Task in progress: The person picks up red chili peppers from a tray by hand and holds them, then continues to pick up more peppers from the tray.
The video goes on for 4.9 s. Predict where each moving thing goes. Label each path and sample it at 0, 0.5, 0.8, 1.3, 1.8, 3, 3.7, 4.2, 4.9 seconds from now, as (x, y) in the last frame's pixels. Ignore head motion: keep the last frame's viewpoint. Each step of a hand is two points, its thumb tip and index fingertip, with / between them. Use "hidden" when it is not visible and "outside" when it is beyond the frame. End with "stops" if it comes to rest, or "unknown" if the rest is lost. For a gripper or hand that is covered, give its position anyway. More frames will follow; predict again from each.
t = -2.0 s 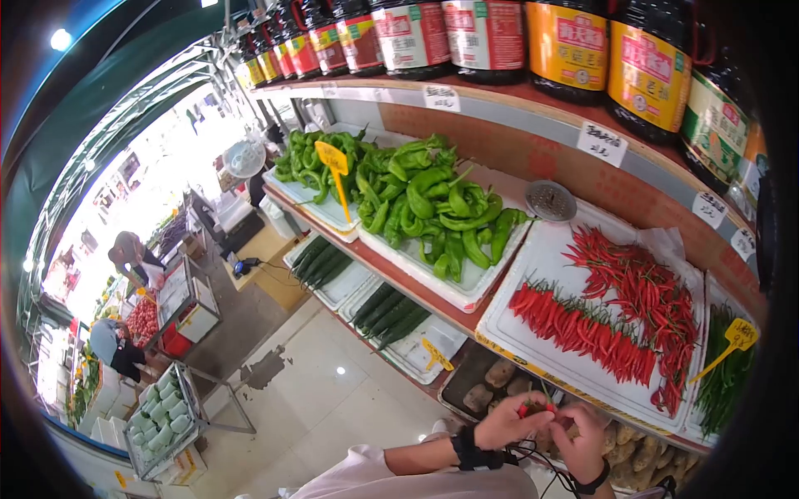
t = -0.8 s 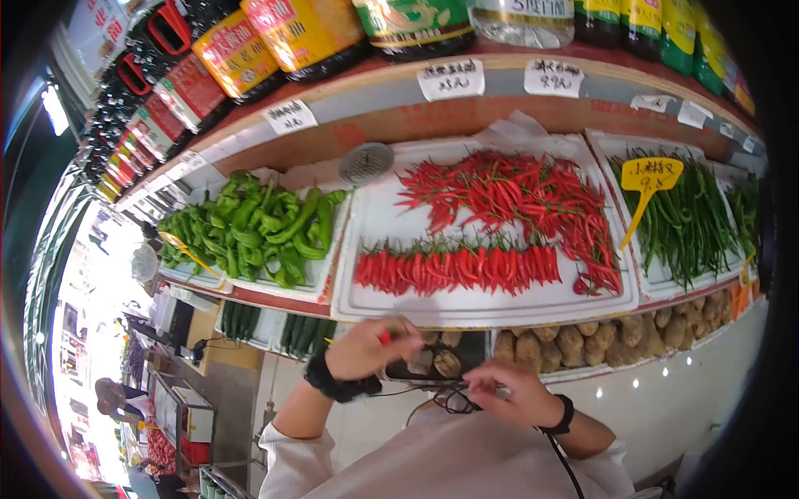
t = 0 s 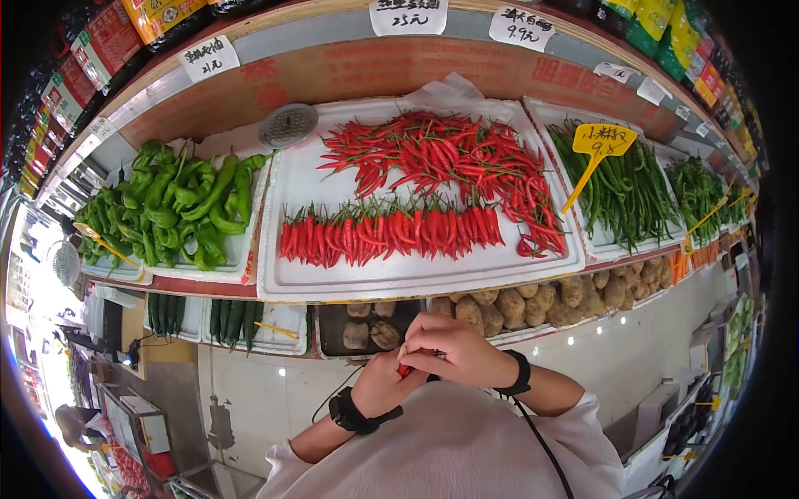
red chili pepper: hidden (476, 239) (468, 222) hidden hidden hidden hidden hidden hidden
red chili pepper: hidden hidden hidden hidden hidden hidden hidden (402, 366) (408, 239)
left hand: (428, 369)/(424, 359) (432, 380)/(431, 379) (424, 381)/(424, 379) (427, 377)/(427, 362) (442, 378)/(440, 344) (418, 380)/(426, 364) (427, 380)/(423, 337) (421, 372)/(426, 363) (408, 380)/(419, 371)
right hand: (409, 362)/(405, 353) (475, 202)/(483, 205) (455, 199)/(465, 197) (429, 289)/(432, 278) (421, 366)/(416, 355) (431, 220)/(429, 213) (407, 377)/(405, 373) (415, 353)/(414, 346) (410, 199)/(412, 205)

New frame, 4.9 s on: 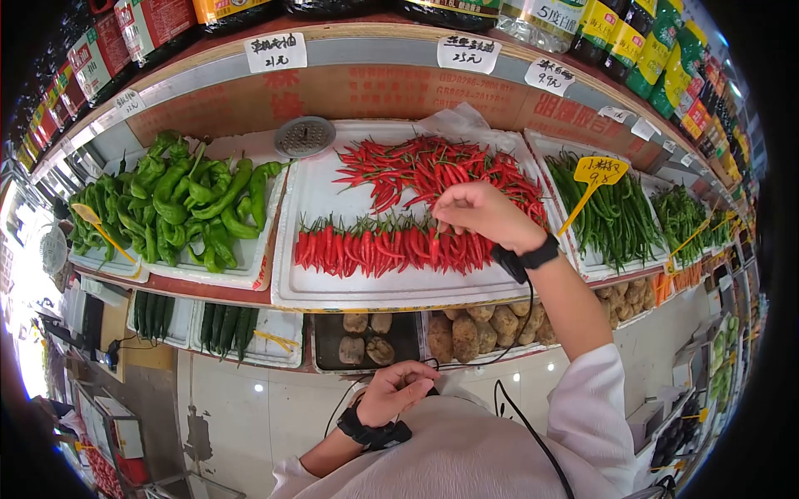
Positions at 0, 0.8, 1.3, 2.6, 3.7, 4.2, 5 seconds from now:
small handful of red chili peppers: hidden hidden (422, 365) (477, 342) (468, 326) (389, 236) hidden
large bunch of red chili peppers: hidden hidden hidden hidden (551, 220) (551, 220) (533, 222)
left hand: (427, 384)/(436, 375) (418, 374)/(421, 347) (408, 346)/(421, 340) (415, 232)/(399, 223) (459, 340)/(463, 331) (396, 245)/(383, 234) (390, 358)/(390, 349)
right hand: (439, 214)/(439, 219) (424, 293)/(423, 285) (416, 382)/(413, 348) (479, 353)/(464, 349) (507, 335)/(501, 327) (534, 266)/(545, 231) (525, 253)/(539, 215)

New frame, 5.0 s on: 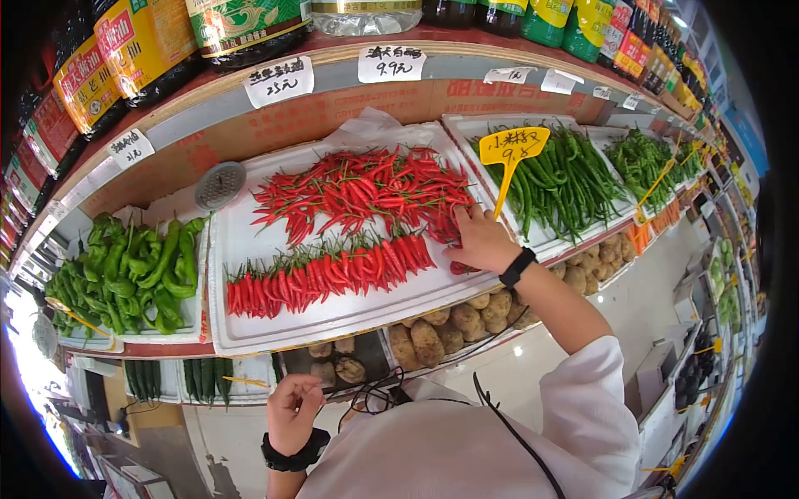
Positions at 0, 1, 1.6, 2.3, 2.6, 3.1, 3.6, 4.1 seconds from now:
large bunch of red chili peppers: (449, 221) (453, 203) (467, 195) (459, 214) (423, 261) (414, 253) (432, 236) (448, 218)
left hand: (318, 391)/(317, 383) (317, 393)/(321, 388) (326, 393)/(330, 388) (344, 387)/(343, 373) (384, 322)/(360, 280) (399, 271)/(377, 263) (386, 274)/(367, 268) (411, 261)/(417, 257)
right hand: (453, 253)/(461, 208) (457, 217)/(463, 193) (473, 199)/(476, 174) (454, 203)/(446, 196) (417, 264)/(408, 260) (403, 263)/(396, 255) (417, 241)/(397, 224) (432, 204)/(409, 189)

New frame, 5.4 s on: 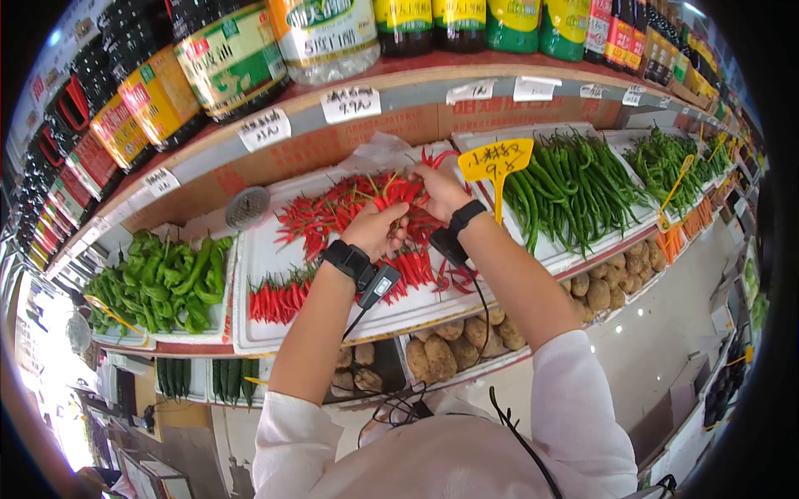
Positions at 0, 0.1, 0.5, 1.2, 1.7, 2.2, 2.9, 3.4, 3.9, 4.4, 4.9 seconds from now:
small bunch of red chili peppers: (381, 206) (377, 199) (363, 185) (411, 347) (389, 384) (369, 393) (358, 392) stops
red chili pepper: hidden hidden hidden hidden hidden hidden (446, 282) (437, 247) (428, 268) stops
left hand: (407, 206)/(404, 207) (400, 199)/(397, 200) (380, 190)/(377, 193) (426, 378)/(426, 352) (412, 407)/(413, 394) (400, 406)/(389, 408) (390, 401)/(383, 394) (387, 399)/(379, 395) stops
right hand: (414, 168)/(411, 175) (412, 163)/(409, 168) (408, 158)/(422, 158) (392, 368)/(385, 321) (383, 398)/(367, 366) (442, 282)/(435, 266) (455, 283)/(451, 279) (446, 245)/(445, 236) (428, 258)/(433, 246) (441, 241)/(433, 233) (441, 247)/(437, 238)

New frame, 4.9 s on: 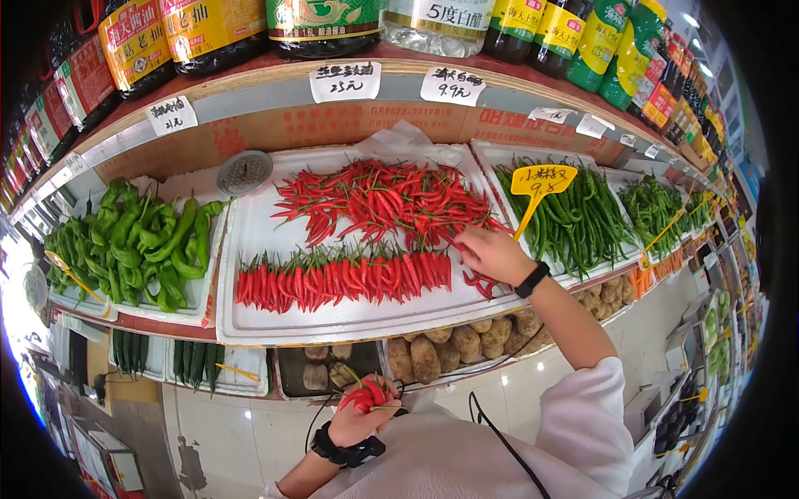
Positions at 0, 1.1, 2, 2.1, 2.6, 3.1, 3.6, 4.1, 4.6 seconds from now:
red chili pepper: (463, 248) (450, 264) (448, 272) (448, 272) hidden hidden hidden hidden hidden
red chili pepper: hidden hidden hidden hidden hidden (467, 240) (472, 272) (454, 267) (454, 267)
right hand: (466, 252)/(465, 242) (451, 238)/(450, 235) (458, 215)/(460, 206) (457, 218)/(460, 208) (464, 222)/(472, 219) (472, 224)/(479, 225) (481, 249)/(485, 250) (461, 262)/(467, 259) (461, 265)/(469, 262)

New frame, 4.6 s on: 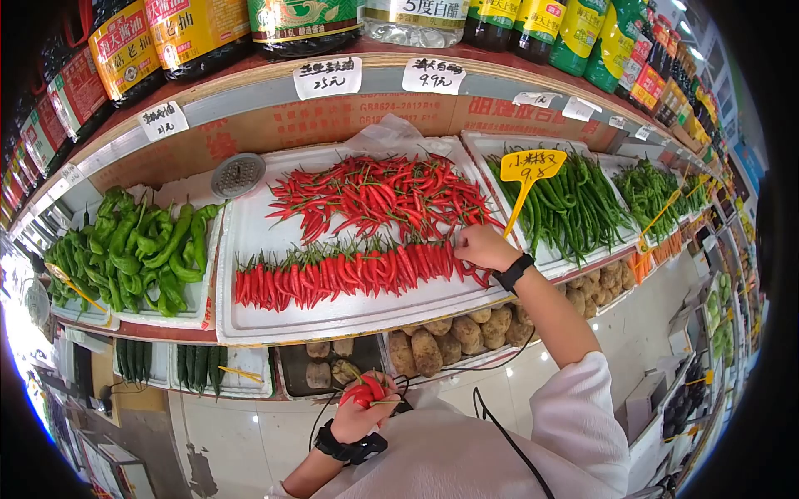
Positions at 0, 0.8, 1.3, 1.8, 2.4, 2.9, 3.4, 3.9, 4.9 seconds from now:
small bunch of red chili peppers: (365, 392) (369, 388) (362, 392) (363, 390) (438, 382) (448, 370) (462, 411) (508, 407) (534, 345)
red chili pepper: hidden (469, 249) (457, 256) (453, 255) hidden hidden hidden hidden hidden
red chili pepper: hidden hidden hidden hidden hidden hidden hidden (464, 400) (444, 252)
left hand: (396, 399)/(389, 392) (400, 396)/(391, 387) (392, 404)/(382, 390) (398, 396)/(389, 385) (427, 397)/(420, 363) (448, 393)/(429, 376) (451, 428)/(442, 411) (470, 404)/(465, 388) (447, 253)/(438, 252)
right hand: (456, 255)/(464, 252) (481, 238)/(488, 241) (459, 227)/(464, 235) (450, 307)/(446, 280) (413, 378)/(408, 355) (430, 370)/(415, 372) (452, 398)/(442, 400) (499, 401)/(491, 400) (528, 346)/(518, 346)

